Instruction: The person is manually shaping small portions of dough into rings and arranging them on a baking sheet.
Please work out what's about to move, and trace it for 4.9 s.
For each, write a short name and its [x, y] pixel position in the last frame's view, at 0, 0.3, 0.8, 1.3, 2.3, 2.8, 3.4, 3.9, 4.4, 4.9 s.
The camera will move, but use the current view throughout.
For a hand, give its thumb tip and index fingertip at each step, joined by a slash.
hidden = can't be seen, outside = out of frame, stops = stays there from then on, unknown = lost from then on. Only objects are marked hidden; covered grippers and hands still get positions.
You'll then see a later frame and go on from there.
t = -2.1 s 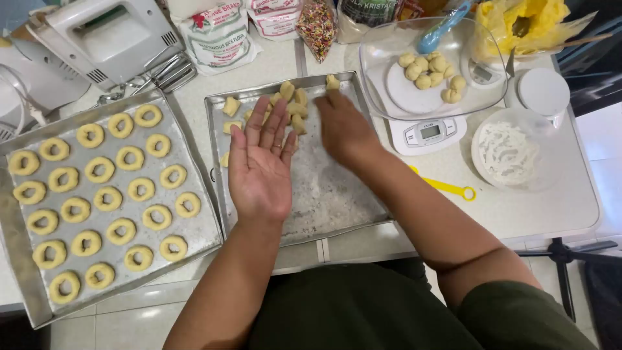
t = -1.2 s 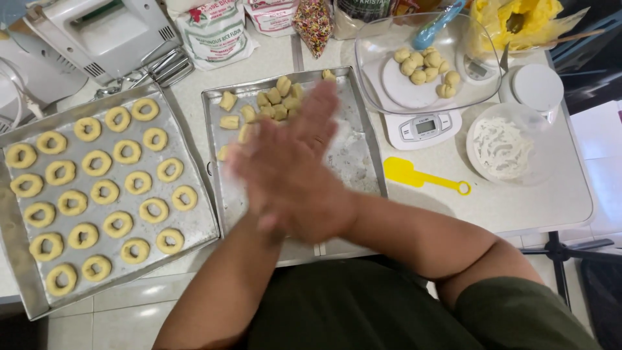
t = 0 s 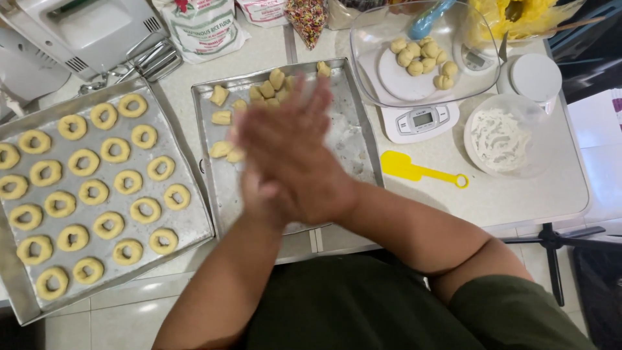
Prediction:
small dough piece: [323, 69] [323, 69] [321, 66] [256, 166] hidden hidden hidden hidden [460, 85] [460, 85]
left hand: [252, 142]/[284, 84] [165, 120]/[223, 64] [208, 122]/[253, 89] [204, 120]/[246, 85] [261, 137]/[306, 103] [281, 141]/[303, 106] [163, 126]/[226, 63] [175, 125]/[222, 77] [194, 129]/[224, 98] [206, 124]/[266, 74]
right hand: [276, 185]/[248, 142] [344, 108]/[330, 100] [324, 81]/[315, 80] [263, 164]/[244, 127] [272, 156]/[254, 113] [277, 155]/[254, 97] [263, 222]/[235, 199] [315, 108]/[299, 104] [270, 141]/[263, 107] [250, 206]/[235, 163]

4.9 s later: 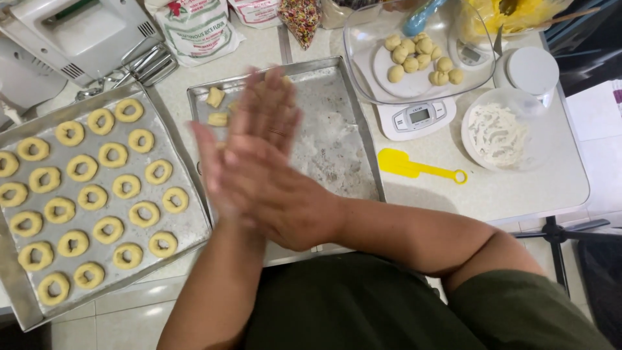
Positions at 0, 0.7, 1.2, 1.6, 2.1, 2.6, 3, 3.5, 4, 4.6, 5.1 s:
small dough piece: [282, 114] [282, 114] [282, 114] [282, 114] [282, 114] [284, 107] hidden hidden hidden hidden [435, 70]
left hand: [199, 124]/[258, 73] [267, 138]/[303, 112] [237, 157]/[249, 96] [242, 130]/[292, 88] [137, 129]/[188, 70] [162, 136]/[197, 93] [282, 149]/[306, 126] [281, 144]/[328, 123] [255, 142]/[304, 102] [191, 132]/[246, 78] [169, 133]/[229, 79]
right hand: [245, 205]/[229, 162] [288, 161]/[258, 104] [269, 212]/[236, 161] [258, 182]/[229, 141] [347, 51]/[338, 52] [290, 111]/[277, 106] [270, 134]/[250, 109] [297, 159]/[258, 112] [268, 170]/[229, 144] [275, 222]/[252, 187] [301, 170]/[285, 163]

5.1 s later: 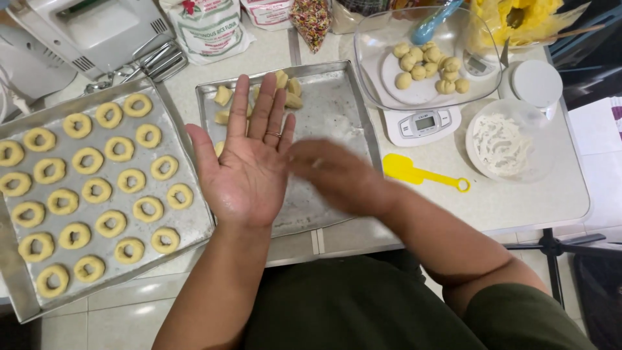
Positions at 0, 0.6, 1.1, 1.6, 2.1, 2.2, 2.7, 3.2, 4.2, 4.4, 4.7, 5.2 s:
small dough piece: [293, 100] [279, 102] hidden hidden hidden hidden hidden hidden [437, 94] stops
small dough piece: hidden hidden hidden hidden hidden hidden hidden hidden [276, 107] [277, 108] [292, 96] hidden
left hand: [183, 127]/[243, 76] [188, 128]/[233, 88] [209, 121]/[248, 87] [218, 131]/[271, 88] [284, 147]/[308, 126] [276, 162]/[293, 132] [218, 113]/[275, 80] [210, 120]/[267, 75] [144, 133]/[193, 81] [158, 133]/[203, 89] [176, 130]/[212, 94] [258, 146]/[291, 103]
right hand: [310, 169]/[294, 162] [287, 104]/[285, 101] [265, 177]/[234, 147] [280, 207]/[255, 173] [281, 166]/[254, 118] [282, 156]/[256, 99] [256, 223]/[225, 184] [268, 226]/[243, 190] [284, 111]/[273, 95] [278, 111]/[276, 103] [298, 101]/[284, 93] [264, 182]/[222, 124]

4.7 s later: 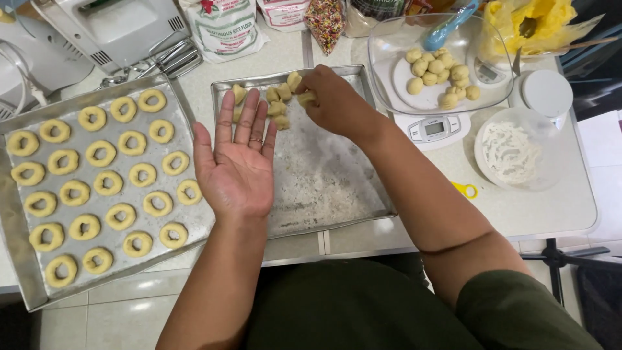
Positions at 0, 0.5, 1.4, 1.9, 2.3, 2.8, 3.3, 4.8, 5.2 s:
small dough piece: [306, 98] hidden hidden [308, 174] [305, 175] [375, 132] [446, 89] stops
small dough piece: [310, 90] [310, 90] [310, 90] [310, 90] [310, 90] [310, 90] [300, 88] hidden [313, 160]
left hand: [196, 126]/[230, 93] [274, 145]/[307, 104] [221, 114]/[280, 68] [257, 137]/[299, 101] [254, 135]/[307, 100] [194, 122]/[246, 78] [216, 125]/[256, 92] [284, 147]/[320, 122] [259, 140]/[309, 103]
right hand: [312, 103]/[298, 94] [276, 181]/[238, 122] [285, 220]/[264, 206] [310, 189]/[292, 156] [301, 184]/[282, 157] [373, 108]/[371, 94] [294, 95]/[300, 91] [305, 174]/[281, 128] [293, 157]/[282, 139]

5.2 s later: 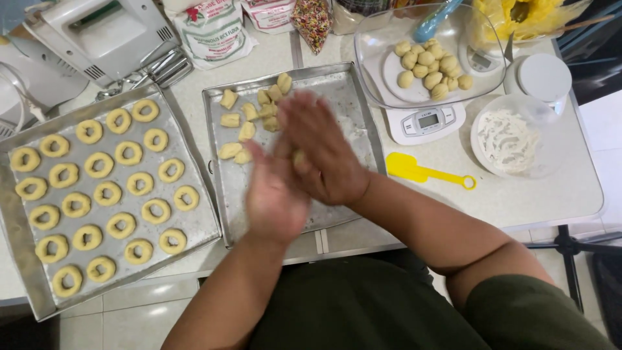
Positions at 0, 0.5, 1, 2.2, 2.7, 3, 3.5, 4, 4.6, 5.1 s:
small dough piece: [299, 158] hidden hidden [421, 89] stops
small dough piece: [271, 123] [271, 123] [271, 123] [262, 118] hidden hidden hidden hidden [265, 162] [307, 127]
small dough piece: [267, 111] [267, 111] [267, 111] [276, 113] [319, 128] [350, 139] stops
left hand: [243, 141]/[293, 102] [277, 148]/[305, 122] [250, 173]/[247, 133] [177, 138]/[207, 102] [234, 118]/[268, 92] [227, 126]/[277, 90] [268, 134]/[309, 106] [278, 138]/[309, 111] [208, 111]/[254, 59] [210, 127]/[253, 85]
right hand: [280, 156]/[267, 140] [281, 175]/[251, 130] [272, 193]/[245, 165] [280, 117]/[262, 99] [285, 120]/[268, 119] [277, 196]/[251, 164] [292, 172]/[266, 123] [289, 156]/[255, 113] [257, 221]/[236, 186] [283, 200]/[258, 169]

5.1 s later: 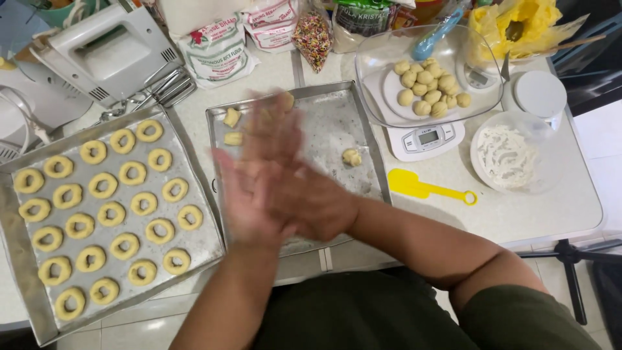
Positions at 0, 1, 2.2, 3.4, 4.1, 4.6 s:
small dough piece: [315, 155] [391, 89] stops
small dough piece: [279, 114] [279, 114] hidden hidden [269, 114] [273, 158]
left hand: [216, 153]/[258, 110] [232, 146]/[268, 112] [211, 143]/[265, 101] [195, 142]/[254, 86] [155, 159]/[199, 110] [194, 141]/[230, 107]
right hand: [289, 224]/[264, 195] [358, 161]/[348, 155] [288, 228]/[263, 197] [296, 210]/[274, 196] [277, 116]/[269, 104] [274, 162]/[257, 141]

